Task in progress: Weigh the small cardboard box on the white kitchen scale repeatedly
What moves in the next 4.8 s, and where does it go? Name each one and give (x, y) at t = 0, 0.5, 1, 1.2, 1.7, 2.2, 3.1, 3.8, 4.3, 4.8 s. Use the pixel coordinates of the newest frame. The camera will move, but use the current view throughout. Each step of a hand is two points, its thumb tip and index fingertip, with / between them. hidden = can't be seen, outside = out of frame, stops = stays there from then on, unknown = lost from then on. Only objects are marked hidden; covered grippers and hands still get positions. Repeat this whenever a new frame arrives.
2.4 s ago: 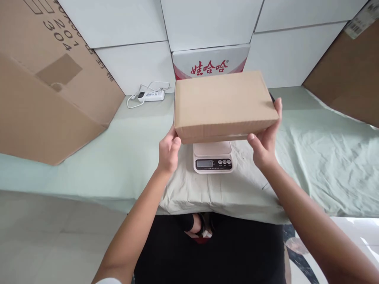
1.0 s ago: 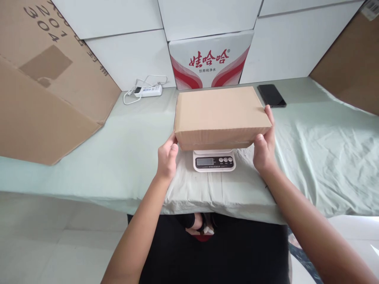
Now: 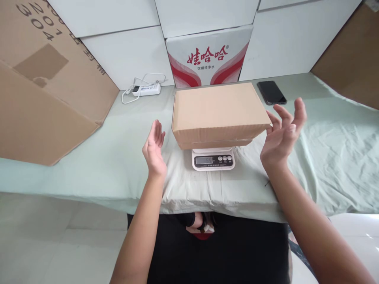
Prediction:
small brown cardboard box: (219, 115) (219, 115) (219, 115) (219, 115) (219, 115) (219, 115) (219, 115) (220, 114) (221, 79) (212, 97)
left hand: (145, 137)/(157, 120) (146, 137)/(157, 120) (146, 138)/(157, 120) (145, 138)/(158, 120) (147, 138)/(158, 120) (147, 138)/(159, 120) (161, 141)/(173, 123) (169, 140)/(183, 125) (177, 98)/(189, 96) (179, 104)/(188, 106)
right hand: (283, 132)/(292, 101) (285, 131)/(287, 103) (288, 129)/(286, 103) (289, 127)/(285, 104) (290, 126)/(284, 104) (290, 126)/(284, 104) (286, 127)/(275, 104) unknown

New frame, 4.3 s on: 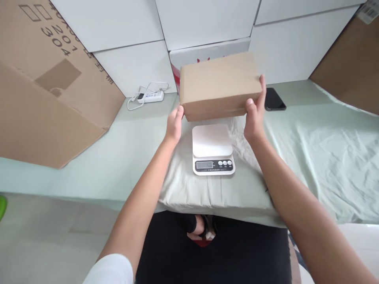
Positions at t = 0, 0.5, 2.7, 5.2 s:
small brown cardboard box: (220, 87) (213, 103) (227, 92) (227, 81)
left hand: (178, 105)/(190, 103) (180, 110)/(190, 112) (179, 119)/(186, 107) (167, 109)/(187, 108)
right hand: (250, 101)/(256, 73) (235, 111)/(239, 92) (249, 126)/(267, 81) unknown

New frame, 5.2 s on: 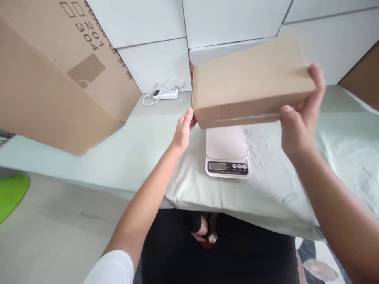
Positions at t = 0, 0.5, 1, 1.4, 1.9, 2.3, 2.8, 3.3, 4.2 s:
small brown cardboard box: (250, 83) (229, 103) (229, 104) (228, 105) (228, 104) (233, 93) (239, 122) (238, 124) (240, 122)
left hand: (187, 108)/(205, 108) (195, 106)/(205, 110) (196, 108)/(204, 109) (190, 109)/(196, 107) (193, 107)/(203, 115) (193, 108)/(200, 103) (187, 143)/(200, 133) (184, 143)/(196, 132) (184, 143)/(199, 134)

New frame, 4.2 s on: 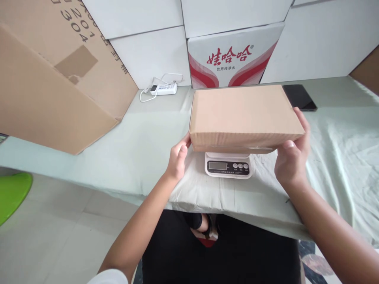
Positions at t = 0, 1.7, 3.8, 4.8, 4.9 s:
small brown cardboard box: (243, 119) (234, 99) (250, 70) (234, 100) (234, 100)
left hand: (182, 143)/(199, 132) (196, 104)/(206, 104) (179, 94)/(199, 89) (178, 103)/(191, 99) (183, 104)/(196, 100)
right hand: (277, 151)/(296, 109) (255, 109)/(260, 87) (289, 96)/(309, 52) (269, 106)/(271, 81) (266, 107)/(269, 81)

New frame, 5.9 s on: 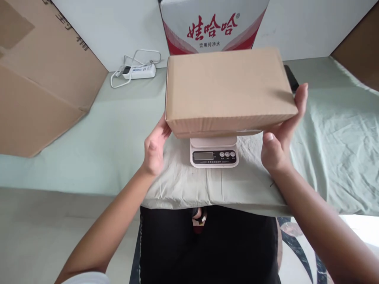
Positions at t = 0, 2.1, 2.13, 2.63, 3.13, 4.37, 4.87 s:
small brown cardboard box: (228, 93) (216, 79) (216, 79) (216, 76) (227, 65) (226, 98) (214, 67)
left hand: (149, 142)/(174, 113) (168, 89)/(180, 84) (170, 89)/(182, 85) (172, 89)/(184, 84) (162, 105)/(174, 85) (164, 133)/(180, 113) (166, 80)/(181, 78)
right hand: (264, 150)/(304, 86) (245, 91)/(257, 64) (244, 91)/(256, 64) (241, 89)/(254, 57) (269, 100)/(293, 41) (269, 128)/(280, 85) (255, 75)/(257, 41)

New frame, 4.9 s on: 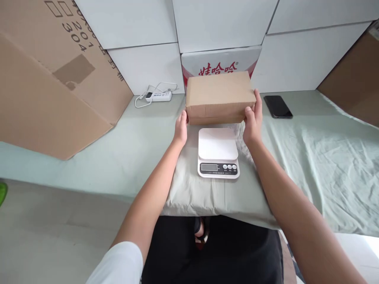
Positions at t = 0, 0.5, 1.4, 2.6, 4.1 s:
small brown cardboard box: (219, 98) (218, 105) (219, 104) (227, 125) (223, 106)
left hand: (183, 106)/(193, 103) (181, 108)/(185, 103) (185, 109)/(194, 107) (151, 140)/(169, 127) unknown
right hand: (250, 106)/(252, 82) (252, 108)/(261, 91) (241, 114)/(239, 97) (314, 141)/(336, 117) (242, 115)/(251, 97)

